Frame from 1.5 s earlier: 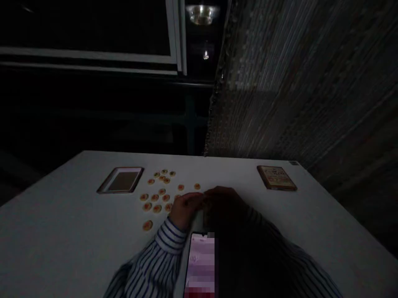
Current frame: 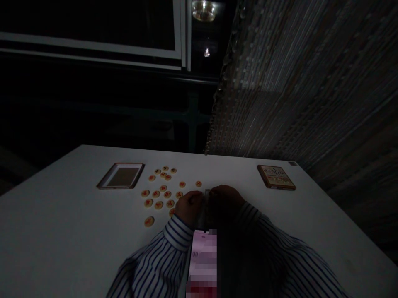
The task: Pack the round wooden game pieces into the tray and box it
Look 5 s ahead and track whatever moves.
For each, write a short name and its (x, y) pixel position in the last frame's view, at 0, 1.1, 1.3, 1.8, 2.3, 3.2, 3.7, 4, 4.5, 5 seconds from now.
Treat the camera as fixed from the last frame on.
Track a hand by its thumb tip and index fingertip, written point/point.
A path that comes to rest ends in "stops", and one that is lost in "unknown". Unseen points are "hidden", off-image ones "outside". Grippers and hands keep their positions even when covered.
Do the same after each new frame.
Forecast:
round wooden piece, black character: (158, 171) (158, 171) (158, 171) (158, 171) (158, 171) (154, 169) (152, 168) (159, 173) (182, 188) (202, 193)
left hand: (201, 197)/(202, 195) (202, 198)/(203, 195) (202, 199)/(203, 195) (201, 198)/(203, 196) (182, 196)/(182, 193) (146, 172)/(150, 165) (145, 170)/(147, 165) (156, 173)/(161, 173) (180, 187)/(182, 183) (200, 193)/(201, 188)
right hand: (212, 195)/(214, 197) (213, 200)/(215, 199) (212, 200)/(214, 199) (212, 201)/(214, 199) (225, 184)/(221, 183) (155, 171)/(157, 169) (152, 172)/(154, 167) (159, 174)/(160, 173) (186, 186)/(184, 182) (205, 194)/(201, 188)

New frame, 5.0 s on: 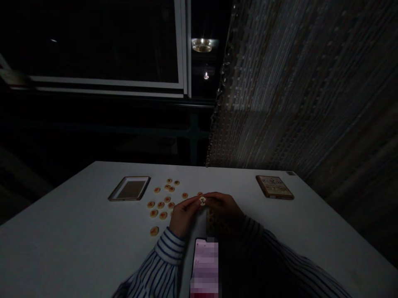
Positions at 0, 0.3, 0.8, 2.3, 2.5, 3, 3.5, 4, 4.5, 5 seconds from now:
round wooden piece, black character: (170, 180) (170, 180) (170, 180) (170, 180) (170, 180) (170, 180) (169, 179) (173, 174) (202, 196) (207, 198)
left hand: (201, 201)/(202, 197) (205, 204)/(207, 199) (204, 209)/(205, 204) (198, 206)/(200, 203) (180, 192)/(181, 190) (163, 181)/(166, 176) (166, 178)/(169, 175) (171, 173)/(170, 169) (200, 195)/(199, 192) (206, 201)/(206, 198)
right hand: (205, 202)/(201, 197) (208, 209)/(204, 204) (222, 208)/(221, 207) (222, 198)/(222, 198) (217, 187)/(216, 187) (178, 179)/(176, 177) (169, 181)/(171, 180) (175, 177)/(174, 174) (203, 200)/(201, 194) (209, 200)/(206, 198)

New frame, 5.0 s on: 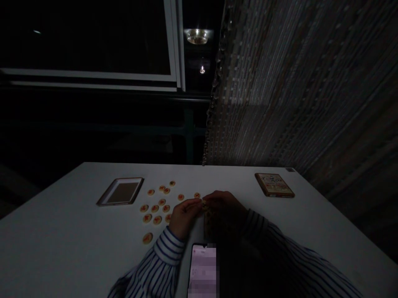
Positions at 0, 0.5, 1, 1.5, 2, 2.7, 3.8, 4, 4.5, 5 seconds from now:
round wooden piece, black character: (172, 183) (172, 183) (172, 183) (172, 183) (172, 183) (172, 183) (174, 181) (174, 181) (190, 183) (208, 194)
left hand: (203, 204)/(203, 201) (203, 204)/(203, 201) (207, 207)/(206, 204) (203, 207)/(203, 206) (203, 208)/(203, 206) (202, 207)/(203, 206) (174, 183)/(174, 179) (174, 181)/(174, 177) (191, 186)/(191, 178) (208, 198)/(206, 193)
right hand: (206, 203)/(203, 201) (210, 206)/(205, 199) (215, 213)/(213, 209) (225, 208)/(225, 207) (225, 211)/(227, 211) (227, 208)/(227, 209) (178, 182)/(174, 180) (178, 181)/(174, 182) (192, 182)/(191, 182) (211, 199)/(208, 190)

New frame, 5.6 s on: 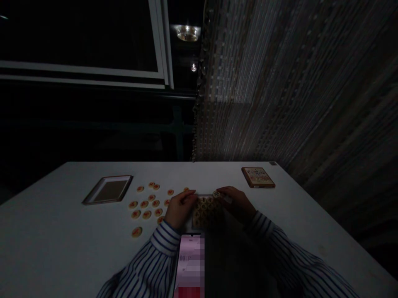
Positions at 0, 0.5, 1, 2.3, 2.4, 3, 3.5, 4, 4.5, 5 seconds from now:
round wooden piece, red character: (175, 213) (175, 213) (175, 213) (175, 213) (175, 213) (175, 213) (175, 213) (175, 213) (176, 211) (199, 207)
left hand: (197, 197)/(197, 192) (192, 202)/(192, 198) (191, 203)/(193, 200) (190, 216)/(191, 207) (192, 222)/(193, 210) (190, 225)/(194, 211) (174, 219)/(175, 208) (163, 225)/(166, 214) (165, 218)/(167, 209) (199, 208)/(199, 205)
right hand: (218, 199)/(216, 192) (220, 201)/(218, 196) (220, 202)/(218, 197) (228, 208)/(225, 200) (228, 218)/(224, 207) (222, 224)/(217, 210) (226, 215)/(222, 202) (183, 217)/(181, 209) (177, 211)/(178, 209) (203, 212)/(199, 208)

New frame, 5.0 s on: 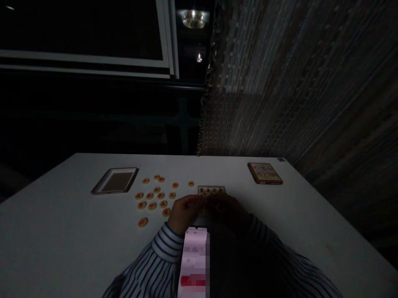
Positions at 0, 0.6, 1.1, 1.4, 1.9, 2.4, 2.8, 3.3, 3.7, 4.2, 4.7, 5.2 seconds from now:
round wooden piece, red character: (166, 213) (166, 213) (166, 213) (166, 213) (166, 213) (166, 213) (166, 213) (166, 213) (166, 212) (169, 208) (195, 200) (197, 201)
left hand: (205, 202)/(204, 199) (206, 203)/(205, 201) (205, 201)/(205, 198) (203, 201)/(202, 199) (196, 200)/(195, 199) (196, 200)/(196, 199) (196, 200)/(196, 199) (160, 206)/(159, 202) (166, 216)/(166, 207) (170, 212)/(170, 205) (194, 203)/(195, 195) (194, 204)/(195, 196)
right hand: (209, 206)/(204, 202) (210, 203)/(207, 201) (208, 206)/(206, 202) (217, 207)/(214, 204) (229, 214)/(225, 208) (229, 215)/(224, 208) (229, 214)/(224, 208) (224, 202)/(221, 199) (187, 211)/(184, 207) (186, 210)/(183, 205) (202, 198)/(200, 196) (201, 200)/(197, 199)

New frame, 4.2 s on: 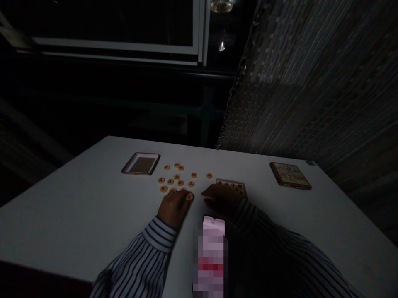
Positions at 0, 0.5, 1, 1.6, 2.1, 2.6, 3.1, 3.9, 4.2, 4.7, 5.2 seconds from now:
round wooden piece, red character: (189, 196) (216, 192) (218, 193) (220, 194) (219, 194) hidden hidden hidden hidden hidden hidden
round wooden piece, red character: (183, 191) (183, 191) (183, 191) (183, 191) (183, 191) (183, 191) (183, 191) (183, 191) (183, 191) (183, 191) (203, 190)
left hand: (190, 199)/(190, 194) (215, 195)/(216, 187) (215, 196)/(216, 188) (217, 193)/(214, 191) (218, 194)/(216, 192) (217, 195)/(215, 192) (214, 192)/(212, 192) (214, 198)/(213, 195) (187, 202)/(187, 199) (183, 192)/(185, 190) (203, 193)/(204, 187)
right hand: (206, 201)/(203, 195) (224, 191)/(221, 189) (222, 193)/(218, 191) (223, 194)/(219, 189) (222, 194)/(218, 194) (225, 199)/(223, 195) (237, 206)/(236, 203) (238, 206)/(237, 201) (223, 200)/(222, 197) (202, 197)/(199, 192) (215, 191)/(212, 188)

